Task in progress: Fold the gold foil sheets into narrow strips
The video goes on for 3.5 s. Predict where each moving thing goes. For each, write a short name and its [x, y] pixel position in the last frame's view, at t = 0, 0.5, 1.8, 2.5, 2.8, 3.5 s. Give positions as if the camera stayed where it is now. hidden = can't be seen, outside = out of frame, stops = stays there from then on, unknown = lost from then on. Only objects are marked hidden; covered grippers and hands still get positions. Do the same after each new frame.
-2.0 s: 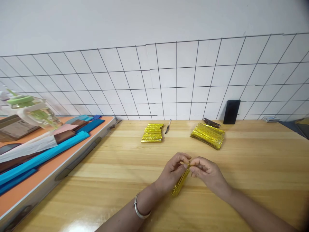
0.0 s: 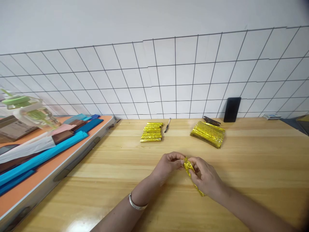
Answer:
small bundle of gold foil strips: [193, 176] [191, 167] [190, 167] stops

